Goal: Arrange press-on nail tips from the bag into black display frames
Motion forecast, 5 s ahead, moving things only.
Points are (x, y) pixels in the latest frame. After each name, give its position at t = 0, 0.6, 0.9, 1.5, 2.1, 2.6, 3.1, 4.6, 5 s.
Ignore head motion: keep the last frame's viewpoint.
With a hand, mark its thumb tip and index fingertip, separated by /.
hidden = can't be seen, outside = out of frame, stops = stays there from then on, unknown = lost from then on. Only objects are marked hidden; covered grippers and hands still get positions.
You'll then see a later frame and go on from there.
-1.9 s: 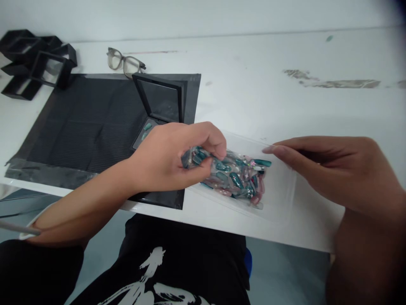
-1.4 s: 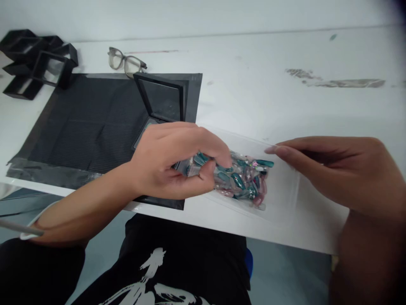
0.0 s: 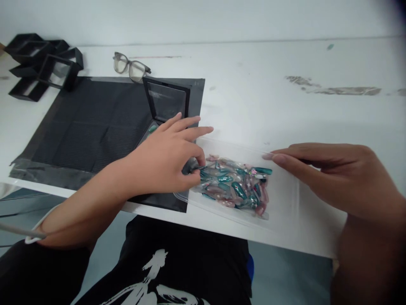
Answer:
clear plastic container of nail tips: (244, 183) (244, 184) (243, 186) (241, 178) (239, 177) (238, 176) (237, 177) (243, 179) (247, 180)
left hand: (198, 172)/(199, 167) (218, 171)/(213, 168) (228, 183)/(215, 166) (225, 176)/(213, 154) (213, 173)/(198, 166) (206, 159)/(200, 161) (205, 166)/(204, 164) (229, 178)/(218, 180) (233, 179)/(223, 183)

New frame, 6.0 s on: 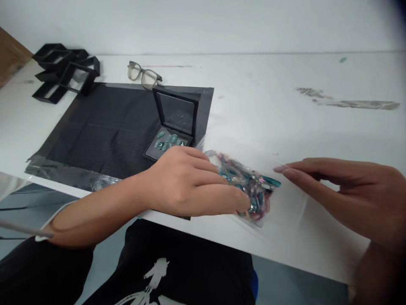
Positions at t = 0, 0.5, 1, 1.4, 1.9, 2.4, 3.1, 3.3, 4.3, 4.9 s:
left hand: (236, 199)/(230, 199) (239, 189)/(231, 174) (234, 194)/(212, 174) (230, 185)/(225, 168) (227, 158)/(250, 141) (227, 160)/(243, 151) (223, 169)/(212, 167) (224, 171)/(216, 163) (221, 156)/(228, 164) unknown

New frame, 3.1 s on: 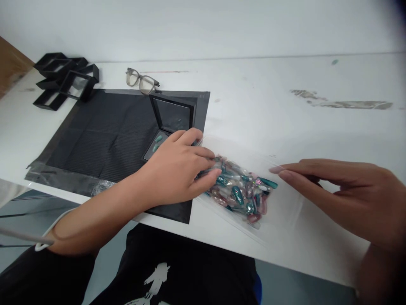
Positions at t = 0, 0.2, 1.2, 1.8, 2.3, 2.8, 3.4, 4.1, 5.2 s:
clear plastic container of nail tips: (244, 191) (244, 191) hidden hidden (258, 142) stops
green press-on nail tip: hidden hidden hidden (205, 173) hidden hidden (238, 198) stops
left hand: (220, 173)/(209, 170) (221, 174)/(213, 166) (216, 160)/(223, 168) unknown

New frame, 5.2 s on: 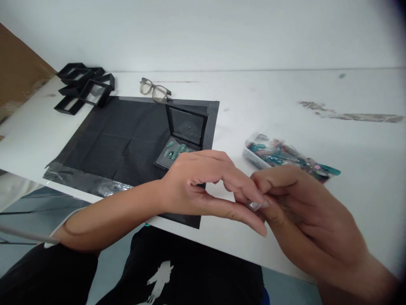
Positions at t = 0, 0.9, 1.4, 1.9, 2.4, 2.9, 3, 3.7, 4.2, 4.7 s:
green press-on nail tip: (256, 205) (256, 206) (256, 206) (258, 207) (259, 202) (258, 194) (258, 194) (333, 181) hidden (353, 204)
small pale nail tip: hidden hidden hidden (251, 207) (251, 197) (247, 186) (247, 187) (250, 182) hidden hidden
left hand: (267, 225)/(257, 205) (266, 236)/(252, 209) (251, 238)/(247, 205) (250, 254)/(249, 206) (258, 237)/(250, 196) (253, 218)/(246, 184) (253, 220)/(247, 185) (258, 202)/(256, 183) (311, 180)/(312, 169) (148, 158)/(148, 140)
right hand: (253, 196)/(251, 198) (250, 200)/(247, 201) (248, 195)/(244, 196) (253, 199)/(251, 198) (255, 199)/(256, 200) (258, 198)/(257, 194) (257, 198)/(257, 194) (336, 180)/(324, 171) unknown

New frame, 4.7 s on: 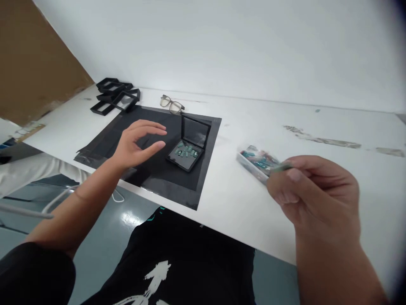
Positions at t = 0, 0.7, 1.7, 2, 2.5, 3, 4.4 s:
open black display frame: (190, 144) (198, 150) (199, 158) (200, 158) (200, 159) (198, 158) (197, 158)
green press-on nail tip: (281, 168) (209, 162) (202, 171) stops
left hand: (167, 148)/(170, 136) (185, 178)/(184, 121) (186, 155)/(191, 146) (186, 150)/(190, 148) (185, 153)/(188, 150) (185, 154)/(183, 153) (184, 153)/(184, 153)
right hand: (284, 169)/(288, 163) (208, 160)/(210, 164) (204, 171)/(208, 175) (203, 171)/(208, 176) (208, 172)/(213, 177) (204, 175)/(209, 176) (207, 177)/(202, 173)

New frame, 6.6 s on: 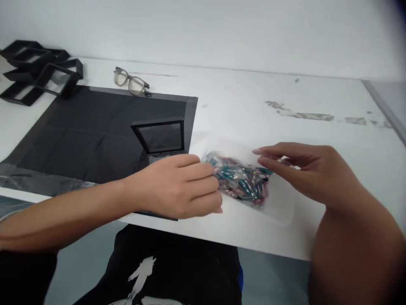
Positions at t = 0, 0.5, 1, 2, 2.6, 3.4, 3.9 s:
clear plastic container of nail tips: (246, 180) (245, 196) (245, 195) (239, 201) (238, 200) (237, 199) (241, 199)
left hand: (218, 214)/(207, 197) (235, 239)/(217, 209) (233, 198)/(247, 189) (228, 240)/(218, 206) (231, 235)/(222, 197) (233, 233)/(231, 195) (230, 232)/(235, 198)
right hand: (259, 162)/(255, 155) (248, 170)/(241, 164) (249, 170)/(242, 163) (243, 188)/(233, 166) (246, 196)/(246, 195) (241, 195)/(236, 192) (254, 190)/(249, 184)

